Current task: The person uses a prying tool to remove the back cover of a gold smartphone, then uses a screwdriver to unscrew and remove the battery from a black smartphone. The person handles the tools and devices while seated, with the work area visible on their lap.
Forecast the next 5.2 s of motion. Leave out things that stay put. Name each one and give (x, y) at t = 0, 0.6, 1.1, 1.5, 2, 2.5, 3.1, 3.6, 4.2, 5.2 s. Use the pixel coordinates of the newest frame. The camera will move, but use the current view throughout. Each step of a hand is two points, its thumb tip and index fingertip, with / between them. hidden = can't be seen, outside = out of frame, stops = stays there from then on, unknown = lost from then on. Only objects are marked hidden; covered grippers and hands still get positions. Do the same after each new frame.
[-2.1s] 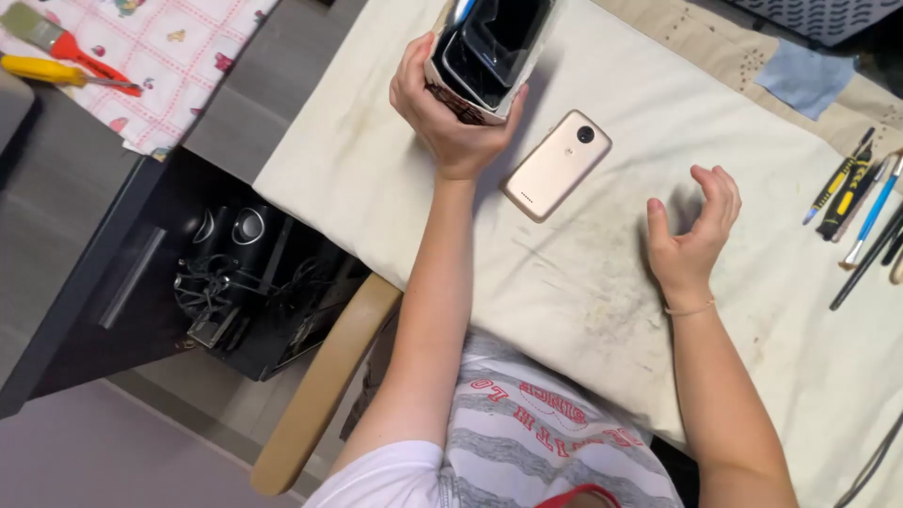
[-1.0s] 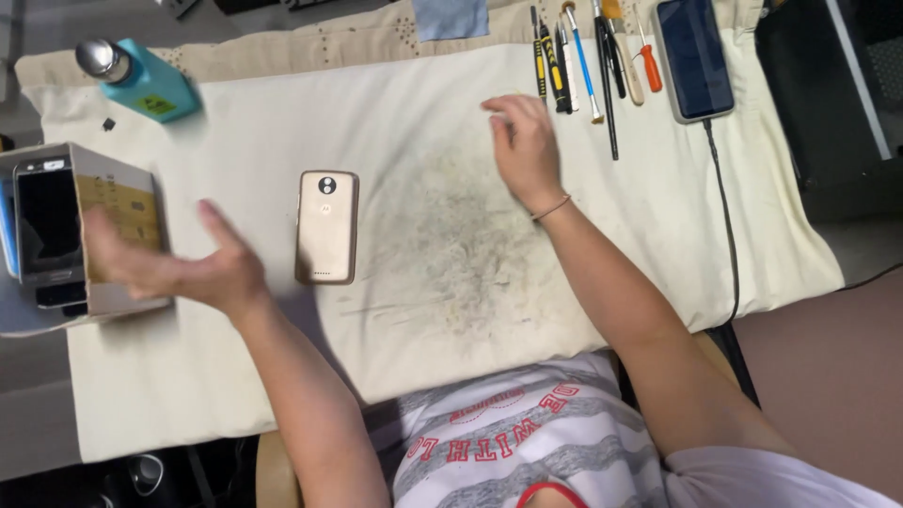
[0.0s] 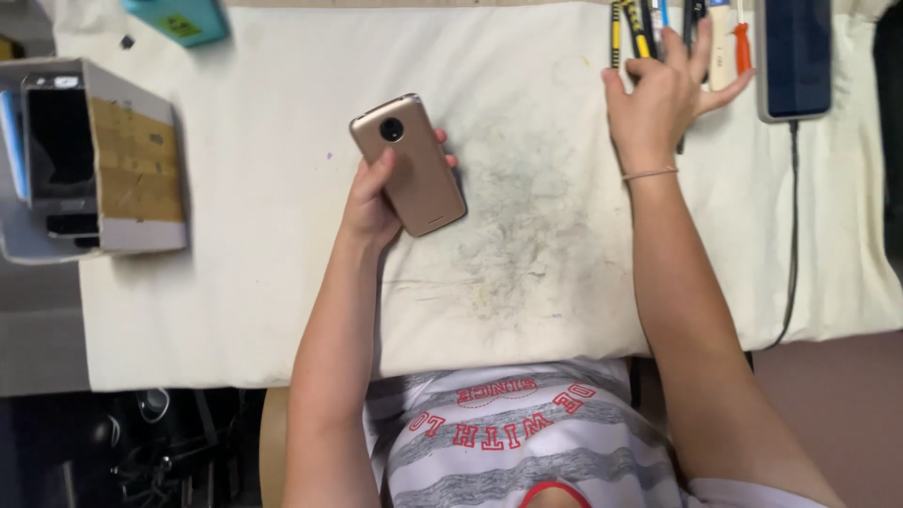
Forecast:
gold phone back cover: (409, 165) (397, 163) (395, 161) (408, 161) (398, 170) (387, 182) (432, 169) (406, 156) (397, 156) (329, 176)
smartphone with black body: (409, 165) (397, 163) (395, 161) (407, 162) (398, 170) (387, 182) (432, 169) (406, 156) (397, 156) (329, 176)
yellow and black metal pry tool: (615, 34) (658, 69) (639, 50) (525, 151) (477, 206) (500, 197) (527, 182) (510, 228) (509, 228) (444, 212)
left hand: (393, 150)/(420, 120) (338, 121)/(399, 107) (337, 118)/(391, 113) (350, 123)/(385, 125) (378, 159)/(366, 117) (365, 200)/(374, 118) (426, 168)/(417, 132) (393, 147)/(386, 128) (388, 145)/(374, 128) (264, 176)/(318, 133)
right hand: (605, 69)/(617, 75) (695, 60)/(697, 54) (615, 63)/(692, 23) (485, 189)/(514, 137) (454, 208)/(461, 213) (468, 224)/(497, 207) (487, 195)/(510, 178) (473, 222)/(485, 201) (462, 220)/(461, 207) (410, 210)/(414, 191)

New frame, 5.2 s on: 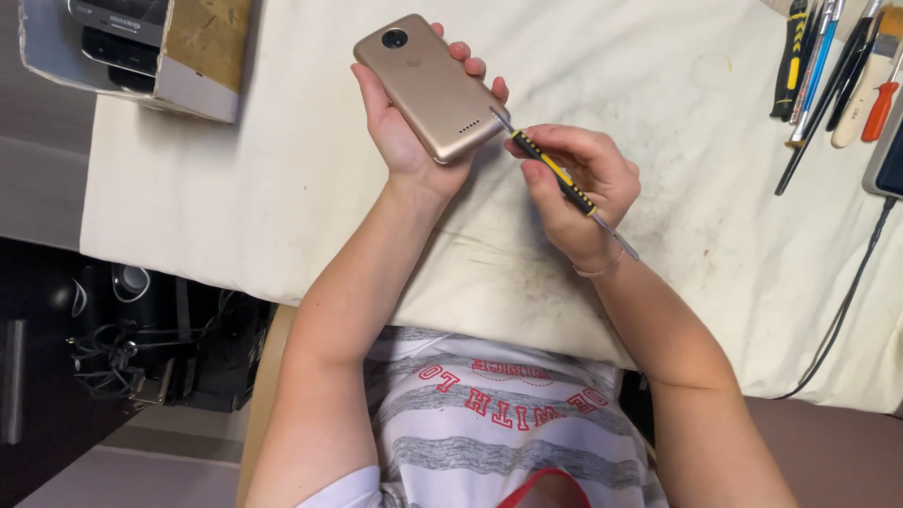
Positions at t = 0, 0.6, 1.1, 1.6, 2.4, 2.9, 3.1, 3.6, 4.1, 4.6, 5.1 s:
gold phone back cover: (430, 89) (422, 85) (425, 81) (424, 80) (411, 79) (406, 79) (405, 78) (410, 79) (432, 79) stops
smartphone with black body: (430, 89) (422, 85) (425, 81) (424, 80) (411, 79) (406, 79) (405, 78) (410, 79) (432, 79) stops
yellow and black metal pry tool: (556, 174) (527, 206) (511, 212) (515, 212) (519, 209) (518, 210) (516, 211) (514, 213) (521, 205) (513, 215) (523, 215)
left hand: (355, 62)/(437, 33) (344, 67)/(417, 29) (347, 63)/(424, 23) (349, 65)/(425, 31) (336, 68)/(417, 40) (337, 70)/(413, 40) (336, 71)/(416, 41) (337, 66)/(412, 39) (350, 48)/(438, 36) (353, 50)/(441, 31) (359, 52)/(440, 17)
right hand: (529, 159)/(542, 139) (497, 186)/(501, 186) (485, 197)/(497, 194) (491, 195)/(503, 192) (491, 192)/(504, 191) (489, 188)/(505, 190) (490, 192)/(507, 194) (487, 193)/(502, 193) (491, 190)/(504, 190) (482, 192)/(501, 202) (495, 190)/(511, 193)

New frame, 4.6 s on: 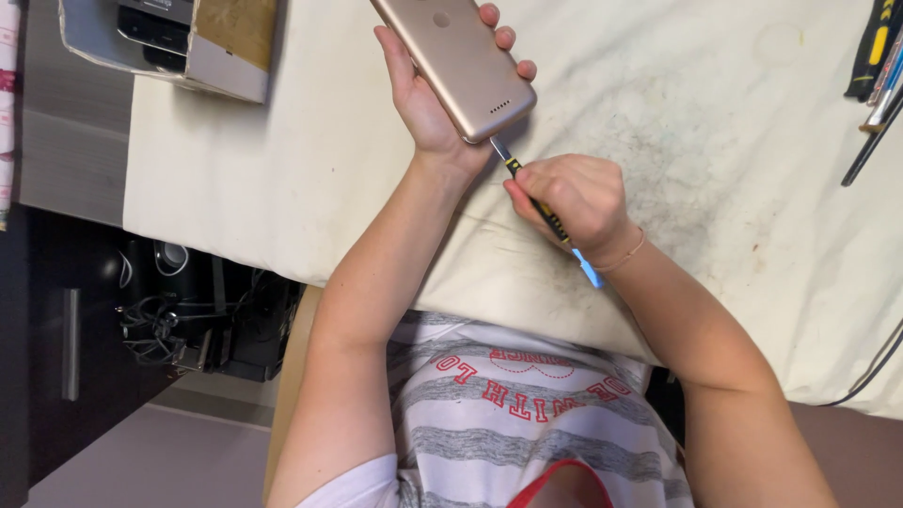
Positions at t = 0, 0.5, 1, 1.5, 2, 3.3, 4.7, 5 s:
gold phone back cover: (456, 55) (460, 55) (452, 49) (455, 49) (457, 46) (508, 59) stops
smartphone with black body: (456, 55) (460, 55) (452, 49) (455, 49) (457, 46) (508, 59) stops
yellow and black metal pry tool: (540, 205) (551, 205) (556, 188) (560, 187) (581, 172) (638, 153) stops
left hand: (378, 29)/(470, 7) (383, 32)/outside (375, 21)/outside (378, 19)/outside (379, 11)/outside outside/(526, 18) (510, 22)/(521, 47) (516, 28)/(523, 42)
right hand: (508, 180)/(528, 191) (522, 178)/(538, 181) (525, 161)/(542, 167) (532, 158)/(548, 165) (554, 147)/(565, 151) (610, 131)/(594, 133) (618, 130)/(603, 126) (605, 140)/(610, 124)

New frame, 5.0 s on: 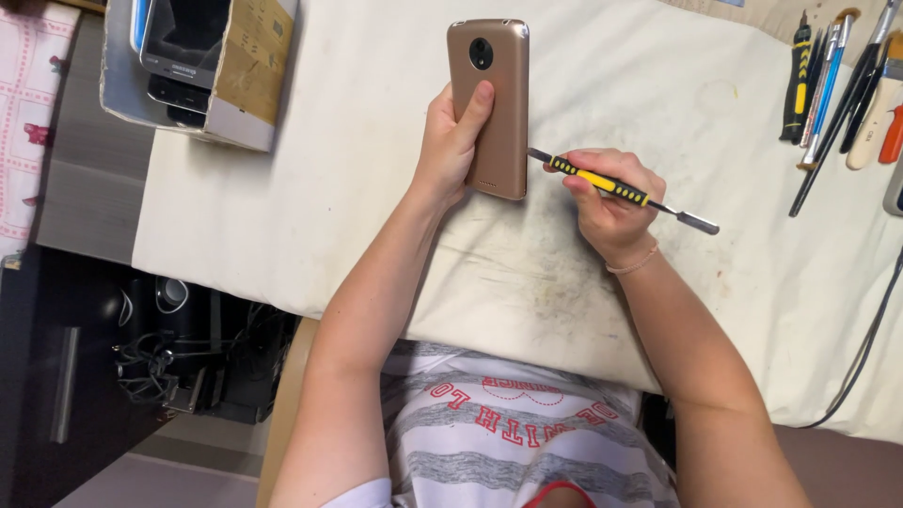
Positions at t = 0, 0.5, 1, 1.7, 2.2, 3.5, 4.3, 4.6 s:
gold phone back cover: (490, 109) (509, 123) (515, 123) (538, 137) (561, 158) (572, 172) (572, 168) (552, 153)
smartphone with black body: (490, 109) (509, 123) (515, 123) (538, 137) (561, 152) (572, 168) (573, 162) (553, 149)
yellow and black metal pry tool: (601, 182) (616, 179) (619, 174) (692, 146) (713, 165) (718, 159) (720, 167) (705, 137)
left hand: (488, 84)/(497, 95) (506, 96)/(515, 102) (512, 98)/(520, 103) (543, 138)/(534, 120) (559, 177)/(521, 157) (574, 190)/(536, 163) (575, 186)/(537, 161) (556, 172)/(510, 144)
right hand: (570, 175)/(575, 162) (585, 165)/(588, 154) (584, 156)/(598, 154) (654, 125)/(662, 121) (658, 149)/(662, 143) (670, 155)/(667, 148) (671, 155)/(676, 148) (662, 129)/(657, 126)

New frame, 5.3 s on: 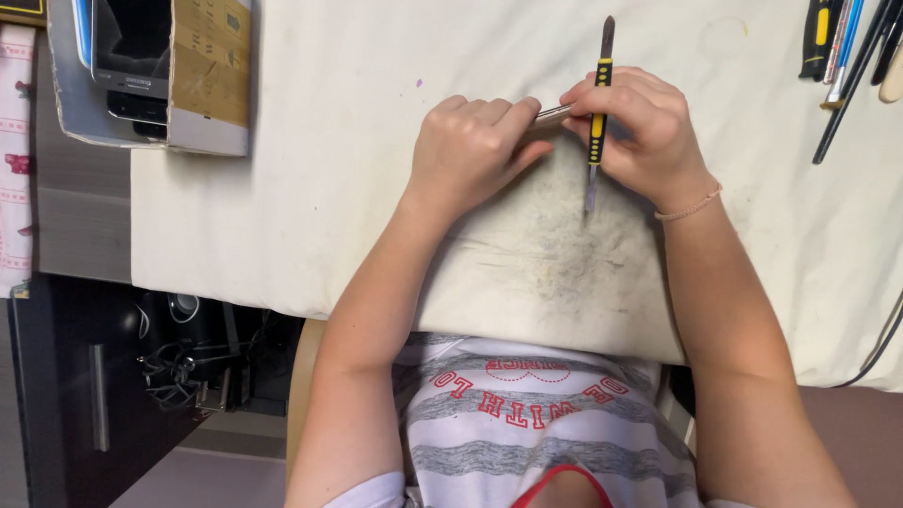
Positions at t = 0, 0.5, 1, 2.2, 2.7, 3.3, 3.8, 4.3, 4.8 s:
gold phone back cover: (547, 120) (565, 91) (565, 97) (567, 99) (567, 98) (563, 98) (564, 103) stops
smartphone with black body: (547, 116) (566, 87) (567, 92) (569, 93) (568, 91) (565, 92) stops
yellow and black metal pry tool: (600, 113) (670, 81) (758, 57) (734, 51) (732, 54) (686, 71) (636, 102) (639, 100) (608, 110)
left hand: (555, 141)/(521, 117) (525, 116)/(543, 87) (525, 120)/(548, 88) (527, 118)/(550, 92) (527, 116)/(546, 85) (527, 119)/(545, 92) stops
right hand: (568, 112)/(576, 110) (641, 62)/(641, 40) (754, 32)/(694, 61) (733, 28)/(680, 56) (731, 30)/(678, 60) (658, 53)/(635, 71) (605, 88)/(587, 98) (613, 86)/(588, 97) (574, 96)/(565, 104)

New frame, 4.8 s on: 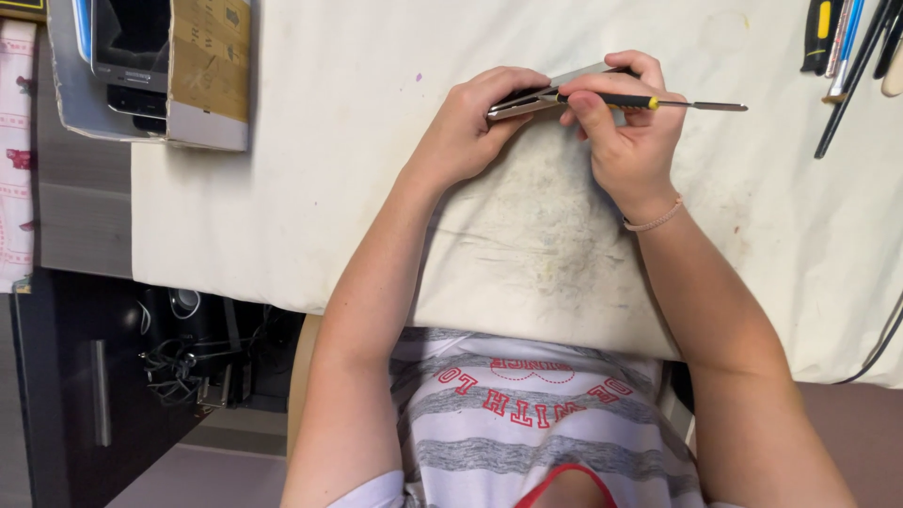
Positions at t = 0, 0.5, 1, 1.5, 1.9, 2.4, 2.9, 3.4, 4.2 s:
gold phone back cover: (562, 97) (566, 92) (568, 90) (567, 93) (523, 13) (518, 25) (477, 9) outside outside
smartphone with black body: (562, 86) (564, 85) (565, 85) (566, 80) (523, 13) (565, 52) (600, 55) (611, 73) (624, 66)
yellow and black metal pry tool: (611, 100) (590, 97) (582, 102) (584, 111) (677, 67) (643, 85) (705, 33) (765, 63) (768, 42)
left hand: (532, 111)/(548, 84) (532, 109)/(546, 83) (535, 112)/(550, 90) (537, 116)/(546, 73) (484, 56)/(484, 16) (444, 63)/(492, 31) (467, 50)/(435, 16) (425, 24)/(354, 3) (639, 140)/(589, 24)
right hand: (576, 86)/(567, 94) (566, 86)/(542, 100) (559, 89)/(537, 99) (555, 99)/(537, 113) (666, 45)/(659, 23) (596, 63)/(642, 68) (640, 30)/(689, 25) (774, 51)/(783, 10) (771, 19)/(806, 40)

